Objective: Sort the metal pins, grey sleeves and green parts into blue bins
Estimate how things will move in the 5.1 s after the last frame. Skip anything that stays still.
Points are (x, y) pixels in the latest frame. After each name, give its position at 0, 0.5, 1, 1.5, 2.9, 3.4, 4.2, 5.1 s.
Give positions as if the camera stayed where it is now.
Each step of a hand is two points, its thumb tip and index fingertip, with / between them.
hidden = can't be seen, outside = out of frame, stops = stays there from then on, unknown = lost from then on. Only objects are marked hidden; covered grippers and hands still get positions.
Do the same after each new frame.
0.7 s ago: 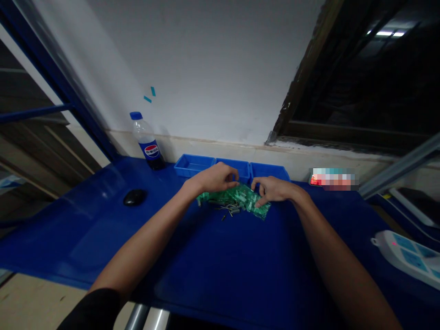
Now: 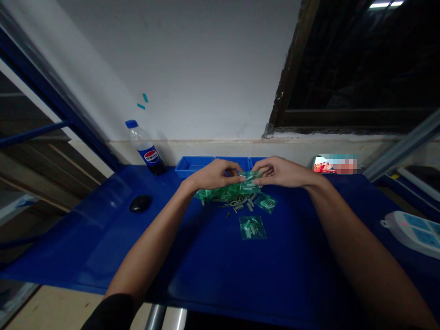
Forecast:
small green parts bag: (247, 179) (238, 173) hidden hidden hidden hidden hidden hidden
small green parts bag: (267, 203) (267, 203) (266, 203) (245, 179) hidden hidden hidden hidden
small green parts bag: (252, 227) (252, 227) (252, 227) (252, 227) (251, 229) (255, 231) (230, 175) hidden
left hand: (246, 181)/(243, 180) (234, 175)/(234, 170) (217, 161)/(215, 157) (238, 179)/(239, 174) (225, 169)/(224, 164) (227, 170)/(227, 164) (231, 183)/(230, 179) (220, 163)/(218, 159)
right hand: (254, 184)/(252, 181) (243, 184)/(249, 183) (269, 206)/(266, 192) (252, 183)/(249, 171) (250, 220)/(249, 211) (253, 231)/(249, 213) (234, 177)/(240, 172) (253, 188)/(243, 179)

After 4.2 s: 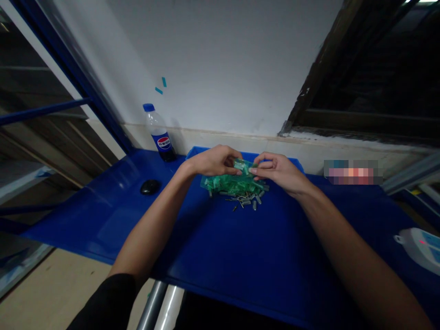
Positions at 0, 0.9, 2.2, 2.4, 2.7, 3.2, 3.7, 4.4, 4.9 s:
small green parts bag: hidden (258, 183) (219, 154) hidden hidden hidden hidden hidden hidden
small green parts bag: hidden hidden (252, 184) (253, 183) (253, 182) (250, 173) (233, 157) hidden hidden
small green parts bag: hidden hidden hidden hidden hidden hidden hidden (249, 182) (246, 169)
left hand: (243, 177)/(242, 173) (233, 156)/(231, 152) (225, 153)/(222, 152) (231, 157)/(229, 154) (236, 160)/(235, 157) (244, 172)/(243, 168) (226, 157)/(226, 156) (232, 165)/(234, 160) (241, 171)/(239, 170)
right hand: (248, 172)/(253, 168) (262, 186)/(253, 176) (253, 190)/(245, 177) (252, 189)/(246, 175) (254, 184)/(251, 177) (255, 171)/(260, 167) (250, 180)/(250, 172) (257, 181)/(246, 174) (250, 171)/(249, 161)

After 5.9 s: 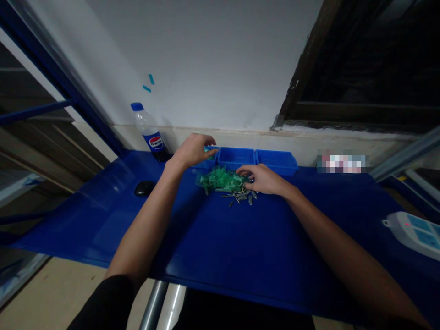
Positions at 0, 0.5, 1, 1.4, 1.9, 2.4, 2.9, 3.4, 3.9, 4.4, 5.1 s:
small green parts bag: (240, 180) (242, 165) (228, 156) hidden hidden hidden hidden hidden hidden hidden hidden
small green parts bag: hidden hidden hidden (232, 182) (236, 179) (241, 170) (207, 152) hidden hidden hidden hidden
small green parts bag: hidden hidden hidden hidden hidden (230, 191) (230, 191) (231, 184) (244, 166) (209, 146) hidden
left hand: (217, 152)/(216, 147) (235, 164)/(235, 162) (221, 157)/(220, 156) (216, 155)/(214, 150) (229, 160)/(228, 155) (239, 168)/(236, 169) (209, 150)/(208, 147) (224, 158)/(225, 154) (237, 169)/(236, 168) (205, 149)/(205, 149) (218, 179)/(224, 169)
right hand: (246, 184)/(234, 176) (245, 163)/(243, 155) (241, 171)/(240, 161) (237, 188)/(232, 183) (245, 174)/(241, 174) (244, 162)/(246, 158) (239, 197)/(233, 189) (239, 185)/(236, 187) (246, 160)/(249, 157) (244, 162)/(246, 158) (242, 167)/(243, 164)

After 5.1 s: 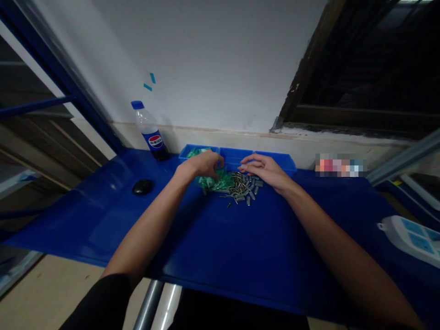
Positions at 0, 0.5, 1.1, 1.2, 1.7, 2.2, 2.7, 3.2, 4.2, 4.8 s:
small green parts bag: (219, 175) (221, 176) (220, 174) (221, 174) (222, 169) (234, 168) (204, 154) hidden hidden hidden
small green parts bag: (203, 182) (203, 182) (203, 182) (203, 182) (203, 182) (203, 182) (203, 182) (202, 181) (228, 170) (205, 154)
left hand: (217, 180)/(223, 169) (217, 178)/(225, 170) (215, 178)/(223, 169) (214, 177)/(223, 170) (217, 174)/(227, 168) (231, 170)/(238, 158) (196, 156)/(202, 152) (203, 180)/(207, 168) (228, 167)/(232, 163) (197, 158)/(205, 156)
right hand: (241, 168)/(242, 165) (241, 169)/(242, 166) (239, 171)/(240, 167) (239, 171)/(240, 168) (238, 173)/(239, 169) (233, 176)/(232, 173) (236, 171)/(236, 170) (234, 174)/(234, 172) (233, 176)/(235, 175) (237, 169)/(236, 168)

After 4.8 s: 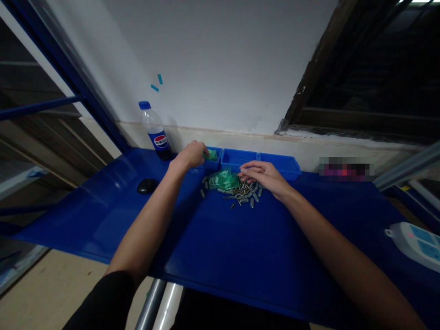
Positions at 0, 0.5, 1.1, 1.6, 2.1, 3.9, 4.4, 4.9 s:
small green parts bag: (213, 181) (214, 182) (234, 171) (228, 163) hidden hidden hidden hidden
small green parts bag: hidden hidden hidden hidden (226, 179) (205, 141) hidden hidden
left hand: (201, 159)/(209, 157) (214, 181)/(219, 173) (234, 169)/(234, 162) (226, 162)/(231, 155) unknown

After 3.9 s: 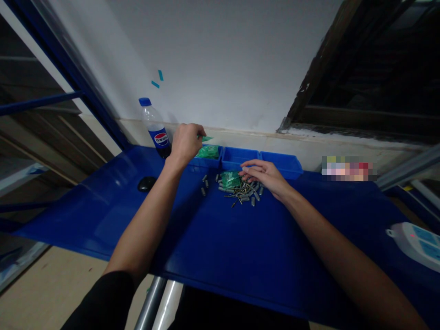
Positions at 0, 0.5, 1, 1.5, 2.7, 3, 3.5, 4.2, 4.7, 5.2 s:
small green parts bag: (230, 179) (230, 179) (231, 175) (237, 168) hidden hidden hidden hidden hidden hidden
small green parts bag: hidden hidden hidden (230, 184) (231, 183) (234, 180) (236, 168) (209, 151) hidden hidden
left hand: (202, 141)/(207, 137) (217, 159)/(223, 158) (225, 171)/(233, 169) (235, 167)/(243, 162) (227, 182)/(229, 177) (228, 188)/(234, 178) (231, 166)/(237, 163) (201, 149)/(204, 147) (210, 167)/(214, 162) (211, 189)/(217, 180)

